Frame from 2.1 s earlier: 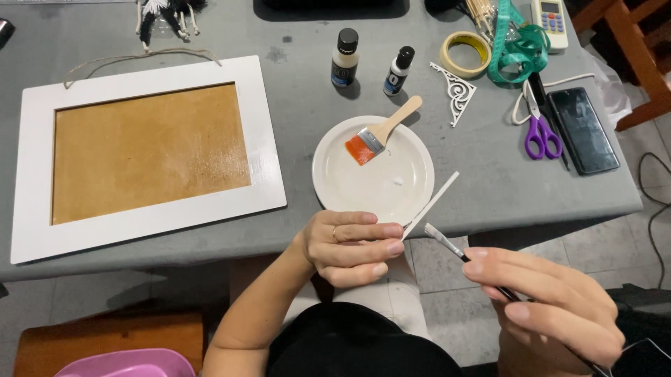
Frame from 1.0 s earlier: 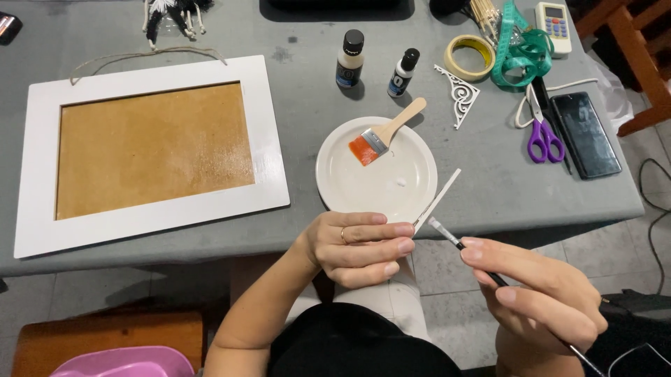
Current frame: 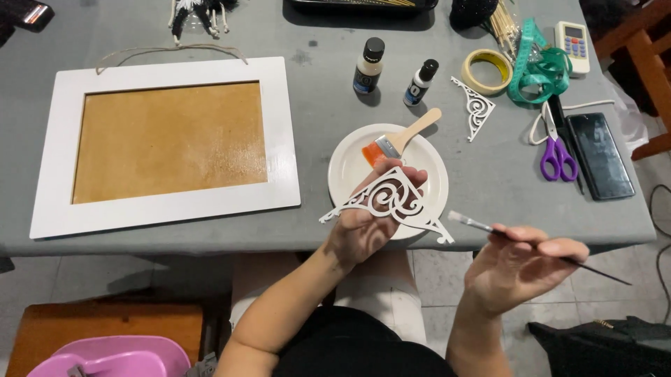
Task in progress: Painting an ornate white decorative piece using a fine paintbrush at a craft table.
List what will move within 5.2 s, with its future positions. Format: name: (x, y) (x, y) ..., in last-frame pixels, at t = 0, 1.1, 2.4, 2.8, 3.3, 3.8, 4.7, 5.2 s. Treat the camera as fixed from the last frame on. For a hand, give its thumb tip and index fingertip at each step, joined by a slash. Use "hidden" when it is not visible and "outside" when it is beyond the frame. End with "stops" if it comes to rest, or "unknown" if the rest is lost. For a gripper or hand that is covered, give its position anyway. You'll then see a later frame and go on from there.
white ornate corner piece: (389, 201) (393, 188) (378, 177) (345, 166) (352, 165) (377, 172) (380, 177) (383, 176)
fine black-handled paintbrush: (537, 247) (475, 265) (507, 261) (475, 215) (480, 217) (488, 260) (464, 253) (468, 257)
left hand: (372, 215)/(399, 166) (370, 197)/(412, 170) (361, 191)/(398, 156) (328, 177)/(362, 146) (335, 176)/(371, 147) (358, 186)/(398, 158) (362, 189)/(399, 156) (364, 189)/(402, 157)
right hand: (525, 251)/(547, 247) (457, 251)/(481, 263) (489, 242)/(516, 260) (457, 200)/(473, 210) (456, 204)/(476, 215) (471, 248)/(504, 261) (442, 232)/(470, 248) (440, 239)/(468, 251)

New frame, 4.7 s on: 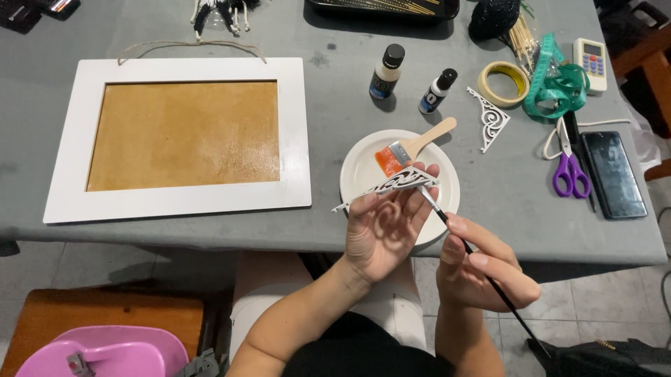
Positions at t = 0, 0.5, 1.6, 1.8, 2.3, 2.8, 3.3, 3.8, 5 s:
right hand: (458, 243)/(487, 261) (457, 249)/(484, 263) (461, 234)/(487, 256) (454, 244)/(483, 265) (460, 240)/(487, 259) (462, 242)/(490, 262) (463, 232)/(489, 253) (468, 238)/(494, 259) (444, 215)/(466, 239)

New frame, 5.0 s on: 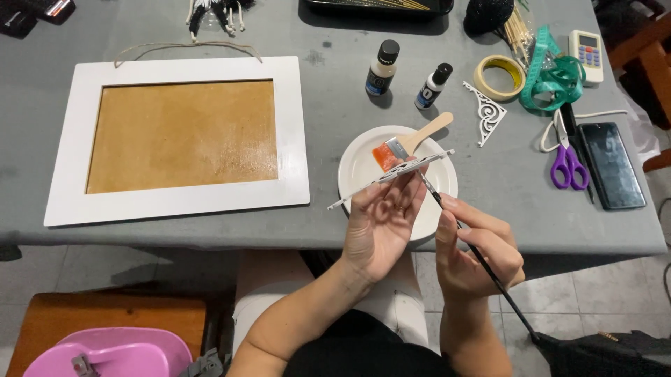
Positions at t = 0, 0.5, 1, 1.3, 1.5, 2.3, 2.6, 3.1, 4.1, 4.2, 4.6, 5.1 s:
white ornate corner piece: (397, 172) (395, 172) (394, 171) (396, 172) (400, 173) (403, 175) (403, 174) (384, 168) (372, 169) (379, 170) (387, 172) (392, 173)
fine black-handled paintbrush: (475, 251) (474, 260) (476, 262) (473, 262) (473, 261) (486, 257) (481, 262) (511, 252) (512, 227) (539, 247) (499, 259) (489, 245)
left hand: (377, 180)/(403, 162) (376, 180)/(401, 161) (378, 178)/(403, 161) (384, 182)/(407, 163) (387, 183)/(407, 161) (383, 183)/(404, 166) (382, 184)/(403, 167) (370, 177)/(386, 167) (356, 169)/(384, 156) (362, 171)/(391, 160) (374, 175)/(400, 163) (373, 174)/(398, 165)
right hand: (439, 208)/(461, 231) (445, 225)/(470, 245) (445, 229)/(472, 249) (454, 237)/(477, 257) (452, 233)/(472, 254) (455, 223)/(473, 240) (450, 226)/(470, 245) (486, 229)/(512, 240) (478, 206)/(503, 221) (506, 222)/(534, 238) (471, 231)/(500, 250) (462, 216)/(490, 232)

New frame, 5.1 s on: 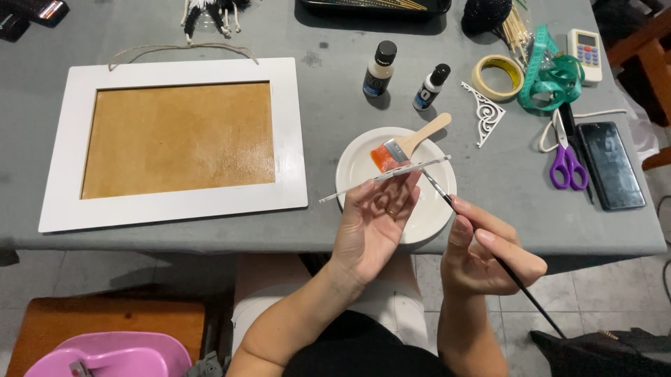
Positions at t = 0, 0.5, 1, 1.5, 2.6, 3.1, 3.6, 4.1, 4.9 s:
fine black-handled paintbrush: (489, 248) (479, 267) (501, 259) (494, 260) (448, 263) (466, 271) (447, 262) (466, 259) (462, 263)
right hand: (462, 219)/(490, 235) (443, 232)/(475, 249) (466, 223)/(490, 239) (456, 216)/(481, 235) (420, 231)/(433, 249) (442, 237)/(452, 249) (418, 224)/(419, 235) (440, 215)/(433, 225) (432, 221)/(431, 230)

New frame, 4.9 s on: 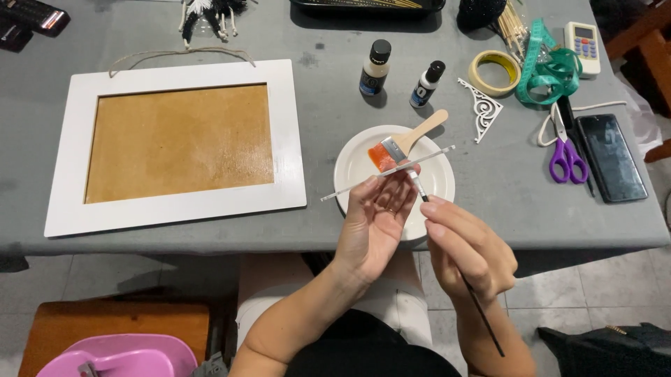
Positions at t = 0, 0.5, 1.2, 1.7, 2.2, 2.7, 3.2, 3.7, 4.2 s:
white ornate corner piece: (390, 172) (388, 171) (388, 171) (388, 173) (390, 173) (394, 173) (392, 173) (376, 179) (394, 222)
fine black-handled paintbrush: (453, 258) (451, 266) (452, 271) (453, 262) (474, 251) (475, 250) (458, 250) (510, 258) (540, 280)
left hand: (374, 175)/(396, 164) (375, 178)/(399, 165) (371, 175)/(393, 162) (371, 176)/(396, 165) (374, 178)/(394, 164) (378, 180)/(392, 166) (377, 179)/(389, 164) (376, 202)/(364, 151) (364, 245)/(369, 224)
right hand: (424, 217)/(422, 226) (431, 234)/(433, 238) (418, 229)/(418, 235) (425, 218)/(421, 227) (444, 210)/(445, 215) (448, 203)/(443, 200) (440, 201)/(425, 206) (495, 233)/(500, 225) (504, 264)/(543, 274)

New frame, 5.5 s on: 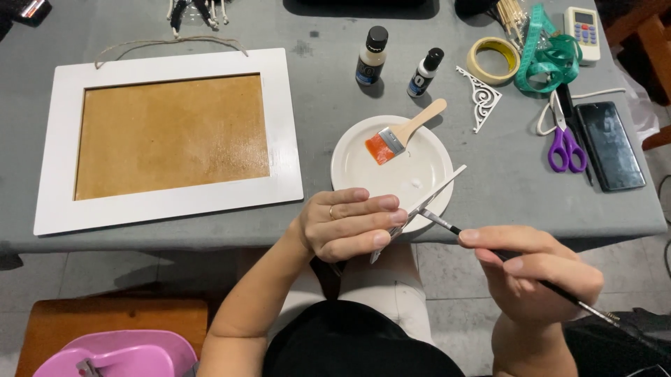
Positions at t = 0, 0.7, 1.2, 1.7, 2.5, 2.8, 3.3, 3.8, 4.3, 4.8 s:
white ornate corner piece: (410, 215) (413, 215) (414, 215) (416, 214) (412, 215) (412, 213) (418, 213) stops
fine black-handled paintbrush: (535, 275) (536, 280) (532, 287) (538, 287) (545, 277) (514, 276) (515, 277) (550, 275) (552, 270) (550, 269)
left hand: (387, 229)/(384, 236) (384, 232)/(384, 237) (389, 230)/(385, 237) (385, 236)/(389, 239) (380, 224)/(393, 225) (391, 233)/(400, 214) (394, 228)/(410, 215) (398, 225)/(414, 219) (402, 226)/(415, 220) (391, 228)/(413, 210)
right hand: (482, 255)/(514, 266) (482, 253)/(523, 271) (484, 262)/(513, 280) (484, 263)/(510, 279) (486, 250)/(515, 269) (477, 236)/(497, 262) (478, 238)/(495, 261) (496, 239)/(516, 261) (499, 233)/(517, 256) (499, 234)/(528, 250)

